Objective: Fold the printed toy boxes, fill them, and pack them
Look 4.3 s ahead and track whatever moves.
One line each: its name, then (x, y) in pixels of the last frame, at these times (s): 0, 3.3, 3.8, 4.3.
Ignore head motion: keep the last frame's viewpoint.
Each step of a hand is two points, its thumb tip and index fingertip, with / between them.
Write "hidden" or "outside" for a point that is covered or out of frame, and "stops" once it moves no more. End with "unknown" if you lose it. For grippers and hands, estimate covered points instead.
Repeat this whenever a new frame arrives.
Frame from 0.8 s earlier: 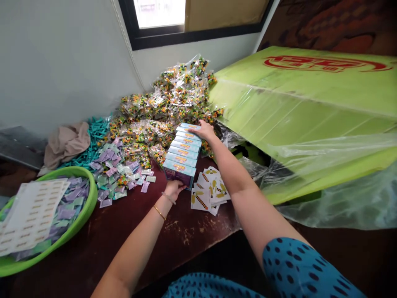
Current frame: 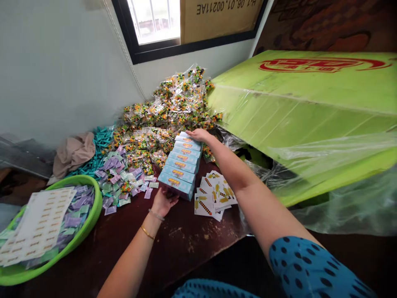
stack of filled toy boxes: (182, 164) hidden outside (374, 244)
left hand: (171, 184)/(171, 189) outside unknown

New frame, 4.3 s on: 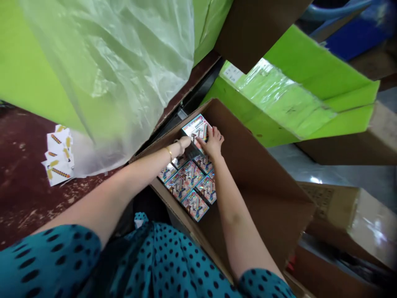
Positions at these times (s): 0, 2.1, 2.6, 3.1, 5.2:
stack of filled toy boxes: (197, 135) (202, 152) stops
filled printed toy box: hidden (204, 138) (220, 157) hidden hidden
left hand: (196, 139)/(197, 142) (148, 155)/(157, 148) stops

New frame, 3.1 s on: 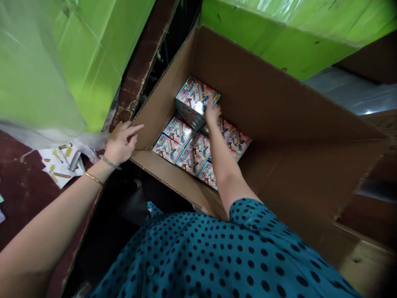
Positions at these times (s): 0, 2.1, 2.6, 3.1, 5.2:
stack of filled toy boxes: (195, 103) (195, 103) (195, 103) (193, 106) (192, 113)
filled printed toy box: hidden (196, 103) (249, 141) (239, 142) (239, 142)
right hand: (206, 97)/(212, 98) (213, 126)/(211, 129) (256, 142)/(255, 137) (198, 109)/(200, 110) unknown

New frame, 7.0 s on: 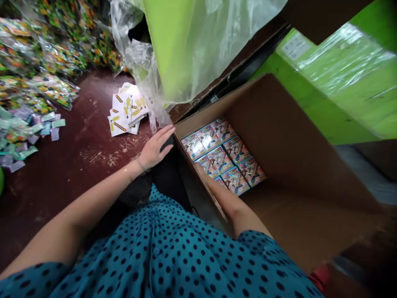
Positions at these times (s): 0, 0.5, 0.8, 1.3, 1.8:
left hand: (170, 145)/(175, 129) (110, 213)/(113, 200) (117, 206)/(120, 196) (108, 217)/(111, 208) (103, 216)/(108, 207)

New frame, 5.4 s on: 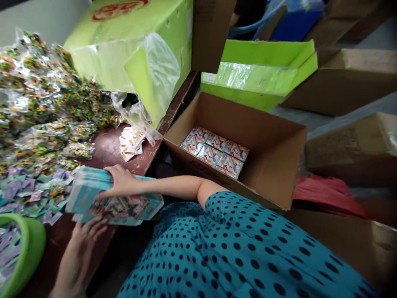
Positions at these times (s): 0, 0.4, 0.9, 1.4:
stack of flat printed box blanks: (115, 197) (121, 200) (121, 201) (116, 212)
left hand: (98, 227)/(95, 211) (117, 199)/(115, 200) (118, 225)/(113, 230) (85, 208)/(89, 197)
right hand: (96, 202)/(104, 171) (105, 184)/(118, 171) (105, 182)/(117, 171) (109, 192)/(116, 178)

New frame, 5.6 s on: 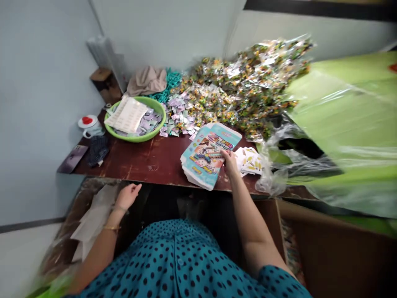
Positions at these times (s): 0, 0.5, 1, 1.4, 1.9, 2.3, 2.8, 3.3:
stack of flat printed box blanks: (210, 155) (203, 169) (197, 168) (195, 168) (197, 183) (200, 171) (205, 154) (223, 145)
single flat printed box blank: hidden (200, 165) (198, 162) (196, 156) (193, 146) (208, 169) (215, 180) (247, 166)
left hand: (144, 181)/(141, 187) (165, 160)/(170, 158) (183, 166)/(178, 159) (182, 166)/(177, 158) (176, 160)/(173, 154) (171, 163)/(175, 160) (199, 163)/(193, 165) (215, 157)/(207, 149)
right hand: (220, 147)/(220, 145) (210, 192)/(205, 186) (213, 172)/(208, 162) (202, 147)/(210, 144) (213, 136)/(221, 130) (224, 166)/(216, 160) (225, 173)/(222, 171) (257, 161)/(259, 156)

